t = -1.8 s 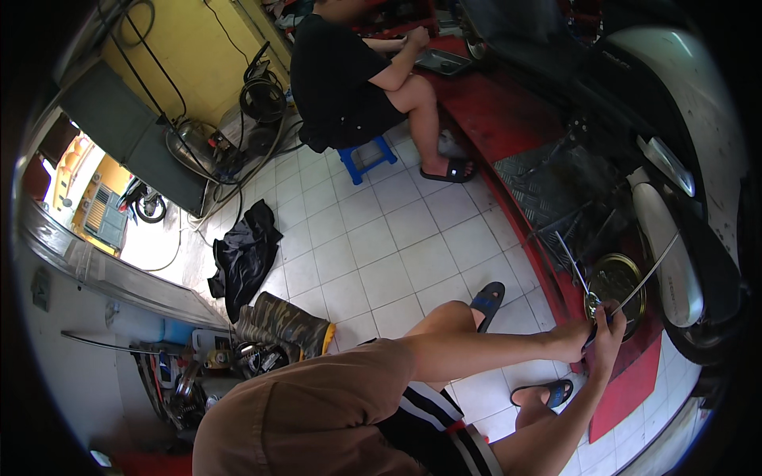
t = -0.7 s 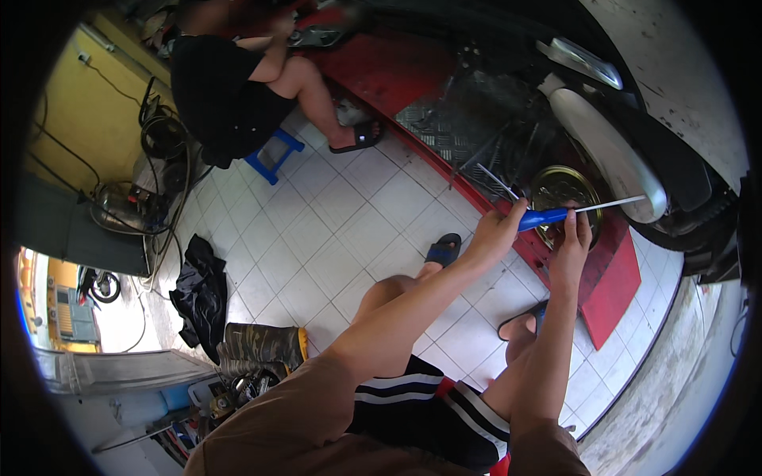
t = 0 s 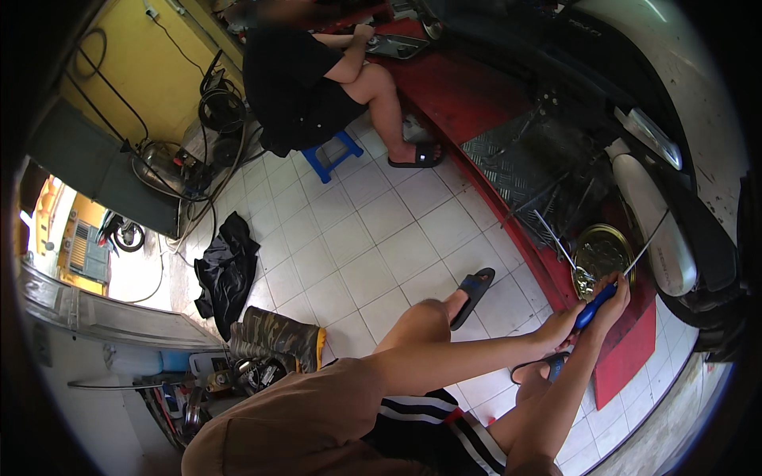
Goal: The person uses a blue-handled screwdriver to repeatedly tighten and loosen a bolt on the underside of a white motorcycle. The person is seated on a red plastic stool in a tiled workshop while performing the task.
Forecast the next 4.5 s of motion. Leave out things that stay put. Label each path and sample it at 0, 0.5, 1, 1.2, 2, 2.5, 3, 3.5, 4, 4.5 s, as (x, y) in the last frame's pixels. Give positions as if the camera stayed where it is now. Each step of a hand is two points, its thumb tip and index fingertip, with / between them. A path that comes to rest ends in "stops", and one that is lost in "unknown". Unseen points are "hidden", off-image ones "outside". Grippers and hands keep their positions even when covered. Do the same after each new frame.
blue-handled screwdriver: (613, 289) (623, 295) (625, 294) (624, 292) (606, 291) (610, 307) (587, 321) (612, 342) (616, 344) (615, 331)
left hand: (582, 298)/(574, 331) (598, 305)/(582, 335) (607, 321)/(590, 327) (604, 323)/(590, 323) (587, 333)/(573, 325) (595, 334)/(581, 330) (555, 364)/(545, 349) (583, 325)/(582, 315) (582, 286)/(584, 281) (597, 258)/(596, 258)
right hand: (622, 273)/(612, 278) (638, 278)/(625, 285) (634, 280)/(625, 277) (626, 284)/(622, 275) (599, 283)/(600, 280) (607, 296)/(602, 291) (583, 322)/(582, 331) (613, 356)/(607, 361) (617, 359)/(611, 351) (620, 343)/(612, 351)

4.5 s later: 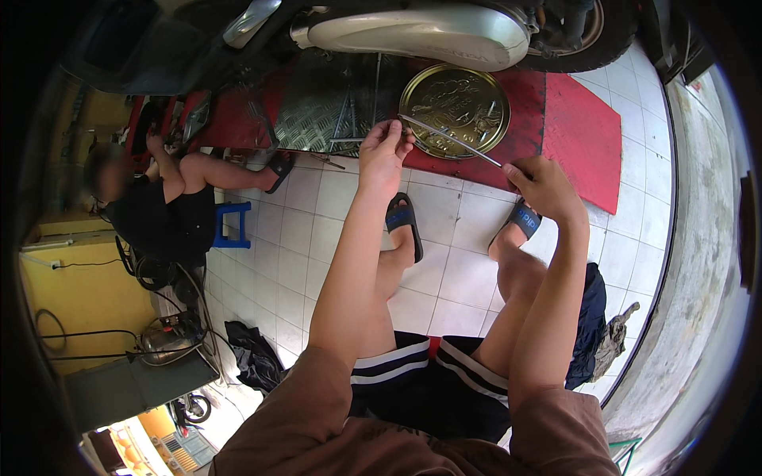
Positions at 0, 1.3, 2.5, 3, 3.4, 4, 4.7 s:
blue-handled screwdriver: (491, 161) (436, 155) (411, 144) (418, 143) (416, 173) (410, 131) (404, 129)
small metal screw: (398, 118) (351, 114) (318, 122) (316, 119) hidden hidden hidden
left hand: (399, 121)/(402, 122) (342, 107)/(347, 108) (310, 119)/(317, 118) (309, 114)/(314, 118) (324, 92)/(329, 96) (379, 21)/(357, 5) (377, 17)/outside
right hand: (507, 167)/(514, 179) (450, 162)/(459, 157) (459, 147)/(452, 140) (459, 157)/(460, 145) (443, 192)/(449, 181) (391, 154)/(400, 138) (379, 148)/(395, 138)

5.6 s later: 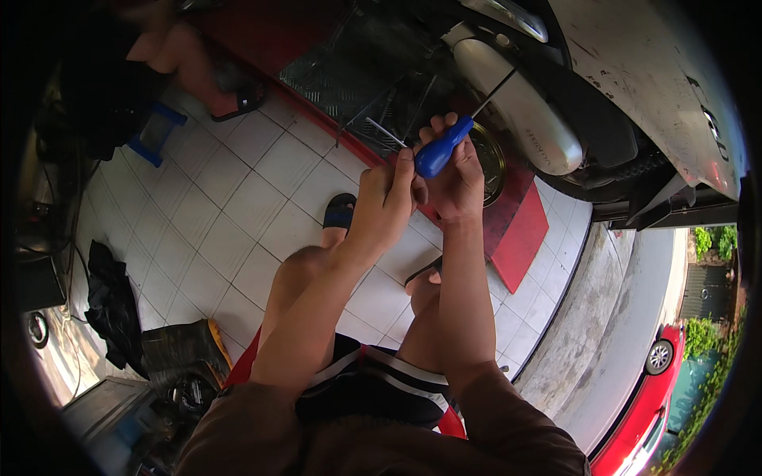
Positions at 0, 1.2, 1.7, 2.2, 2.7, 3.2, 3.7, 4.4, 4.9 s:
left hand: (410, 148)/(415, 195) (431, 167)/(422, 141) (429, 164)/(421, 143) (429, 171)/(423, 143) (430, 159)/(430, 148) (424, 156)/(416, 124) (431, 164)/(431, 145) (422, 147)/(424, 156) (443, 166)/(432, 132)
right hand: (467, 146)/(450, 121) (465, 130)/(449, 114) (464, 124)/(449, 105) (465, 119)/(452, 104) (466, 118)/(450, 106) (458, 119)/(441, 106) (470, 121)/(449, 116) (468, 119)/(448, 114) (483, 120)/(464, 117)

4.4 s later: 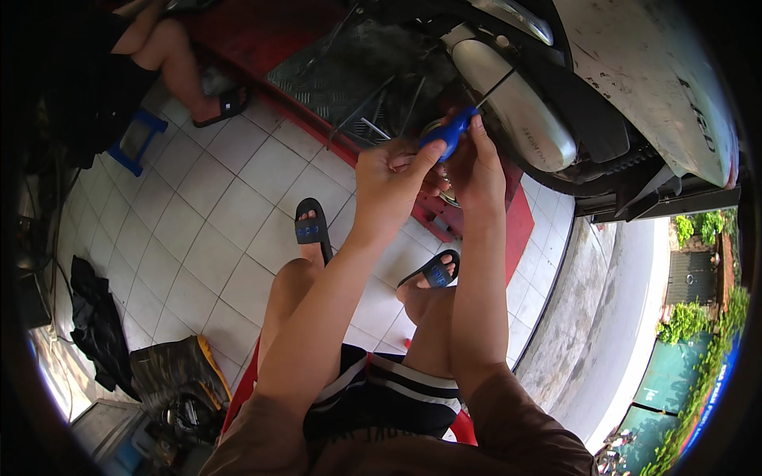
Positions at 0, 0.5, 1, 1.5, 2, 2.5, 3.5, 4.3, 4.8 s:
blue-handled screwdriver: (469, 114) (487, 120) (472, 139) (470, 137) (473, 137) (473, 139) (478, 134) (493, 117) (490, 112)
left hand: (438, 144)/(436, 154) (457, 164)/(447, 129) (451, 179)/(440, 170) (455, 178)/(440, 169) (458, 181)/(443, 170) (459, 184)/(444, 172) (455, 163)/(455, 184) (489, 171)/(465, 142) (486, 152)/(462, 159)
right hand: (477, 117)/(456, 113) (490, 119)/(470, 116) (463, 142)/(449, 138) (462, 141)/(450, 136) (465, 142)/(453, 139) (466, 144)/(454, 139) (472, 136)/(460, 139) (508, 126)/(483, 113) (507, 116)/(483, 100)

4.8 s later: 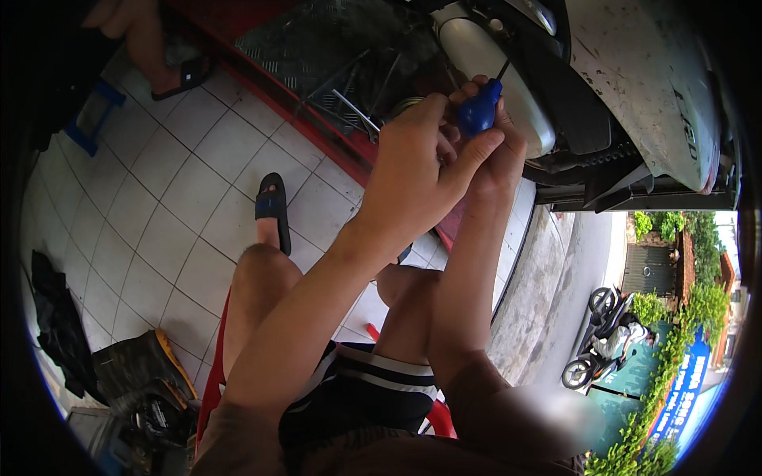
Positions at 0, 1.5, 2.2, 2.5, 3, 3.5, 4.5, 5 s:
left hand: (489, 131)/(459, 136) (455, 82)/(488, 126) (447, 85)/(490, 124) (479, 116)/(454, 127) (462, 104)/(481, 166) (484, 107)/(487, 145) (446, 91)/(462, 137) (461, 122)/(458, 98)
right hand: (504, 98)/(479, 79) (513, 91)/(494, 75) (496, 92)/(479, 77) (497, 89)/(464, 90) (491, 89)/(460, 86) (505, 96)/(474, 100) (484, 87)/(466, 89) (501, 80)/(478, 97)

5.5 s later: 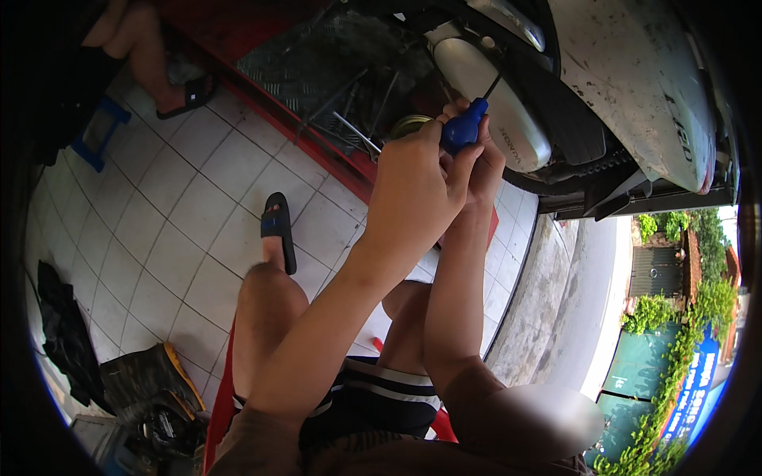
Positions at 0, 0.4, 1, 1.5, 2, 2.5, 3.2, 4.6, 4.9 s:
blue-handled screwdriver: (477, 108) (484, 110) (475, 111) (478, 111) (475, 106) (471, 111) (450, 153) (488, 236) (488, 231)
left hand: (474, 148)/(453, 148) (478, 157)/(460, 131) (457, 132)/(466, 149) (474, 152)/(452, 144) (440, 112)/(470, 144) (474, 140)/(464, 159) (416, 205)/(404, 194) (420, 192)/(416, 186) (420, 190)/(417, 186)
right hand: (491, 112)/(461, 104) (500, 112)/(467, 107) (485, 114)/(459, 111) (489, 104)/(467, 116) (486, 104)/(459, 112) (486, 111)/(454, 110) (450, 146)/(436, 152) (491, 240)/(486, 254) (492, 235)/(486, 249)

